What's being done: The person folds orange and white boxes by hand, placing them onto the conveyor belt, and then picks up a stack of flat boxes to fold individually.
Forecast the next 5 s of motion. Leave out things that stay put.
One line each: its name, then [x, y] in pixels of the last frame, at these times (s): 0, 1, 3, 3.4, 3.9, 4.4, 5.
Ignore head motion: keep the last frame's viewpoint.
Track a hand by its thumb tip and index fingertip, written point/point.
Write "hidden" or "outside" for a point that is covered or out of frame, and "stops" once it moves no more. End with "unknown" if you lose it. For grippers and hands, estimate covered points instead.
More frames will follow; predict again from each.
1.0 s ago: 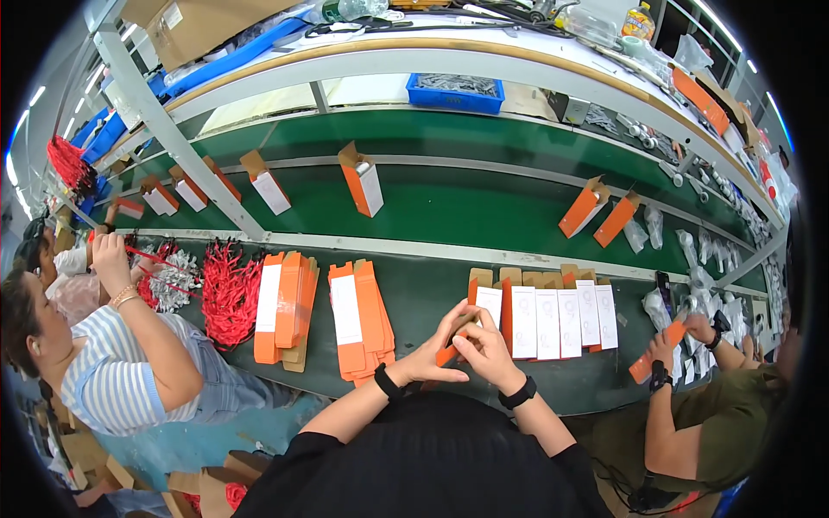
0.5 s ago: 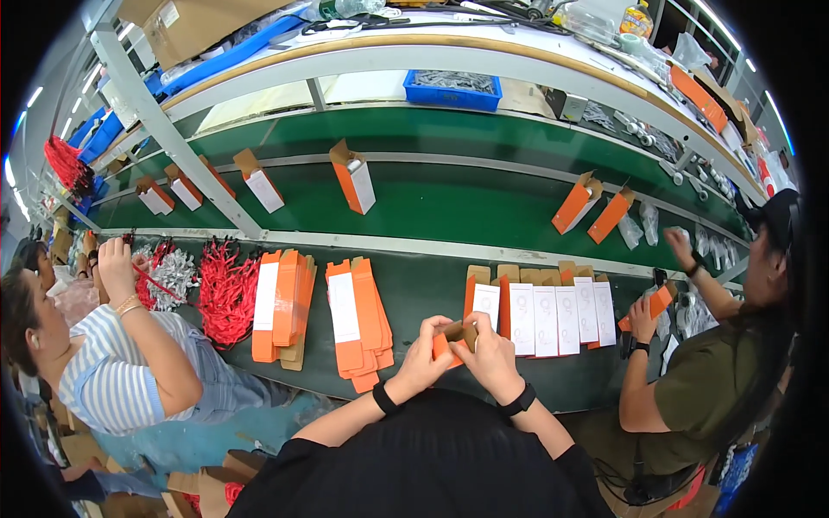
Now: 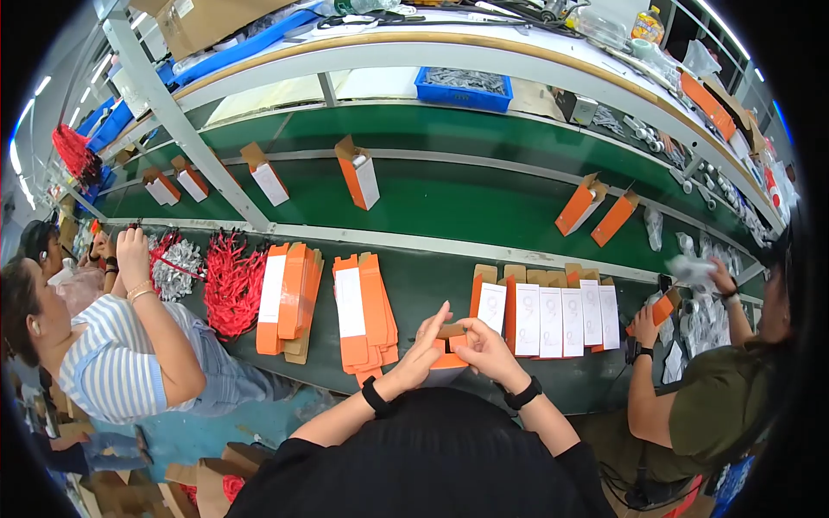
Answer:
orange and white box: [449, 350] [438, 350] [484, 303] stops
orange and white box: [359, 307] [359, 307] [395, 296] [441, 335] [439, 323] [445, 349] [436, 355]
left hand: [438, 348]/[441, 304] [458, 370]/[459, 331] [412, 333]/[375, 294] [449, 374]/[433, 313] [461, 338]/[445, 295] [439, 334]/[447, 306] [423, 347]/[425, 311]
right hand: [457, 342]/[455, 332] [466, 333]/[457, 329] [415, 310]/[416, 310] [472, 326]/[463, 322] [481, 314]/[481, 298] [463, 336]/[469, 303] [446, 340]/[434, 328]

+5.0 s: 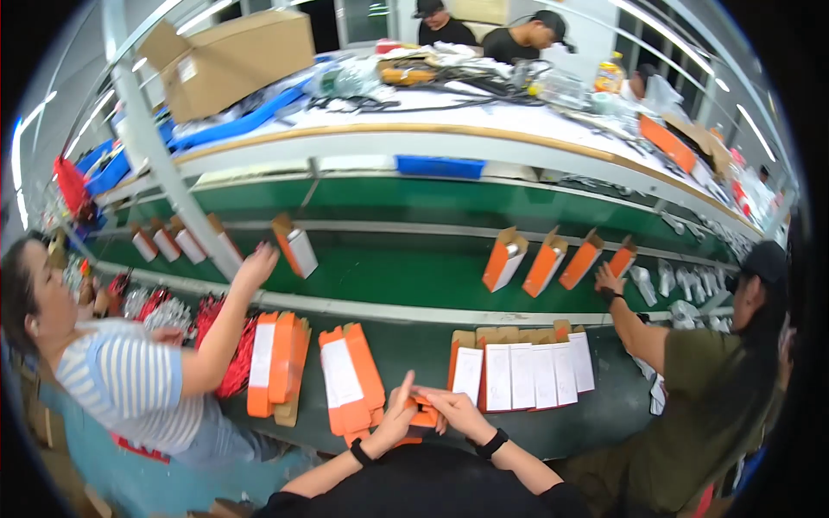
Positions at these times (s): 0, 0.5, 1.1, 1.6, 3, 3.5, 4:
orange and white box: [465, 368] [465, 368] [465, 368] [517, 376] stops
orange and white box: [422, 414] [431, 418] [439, 428] [476, 377] [485, 366] stops
orange and white box: [348, 376] [348, 376] [348, 376] [348, 376] [456, 406] [446, 400] [416, 418]
left hand: [410, 408]/[411, 375] [425, 416]/[434, 384] [450, 456]/[458, 423] [385, 385]/[339, 361] [439, 433]/[436, 382] [434, 404]/[427, 378] [412, 408]/[408, 379]
right hand: [431, 400]/[420, 391] [438, 412]/[429, 401] [449, 401]/[443, 400] [481, 377]/[499, 354] [472, 398]/[472, 395] [452, 385]/[449, 365] [432, 413]/[424, 393]

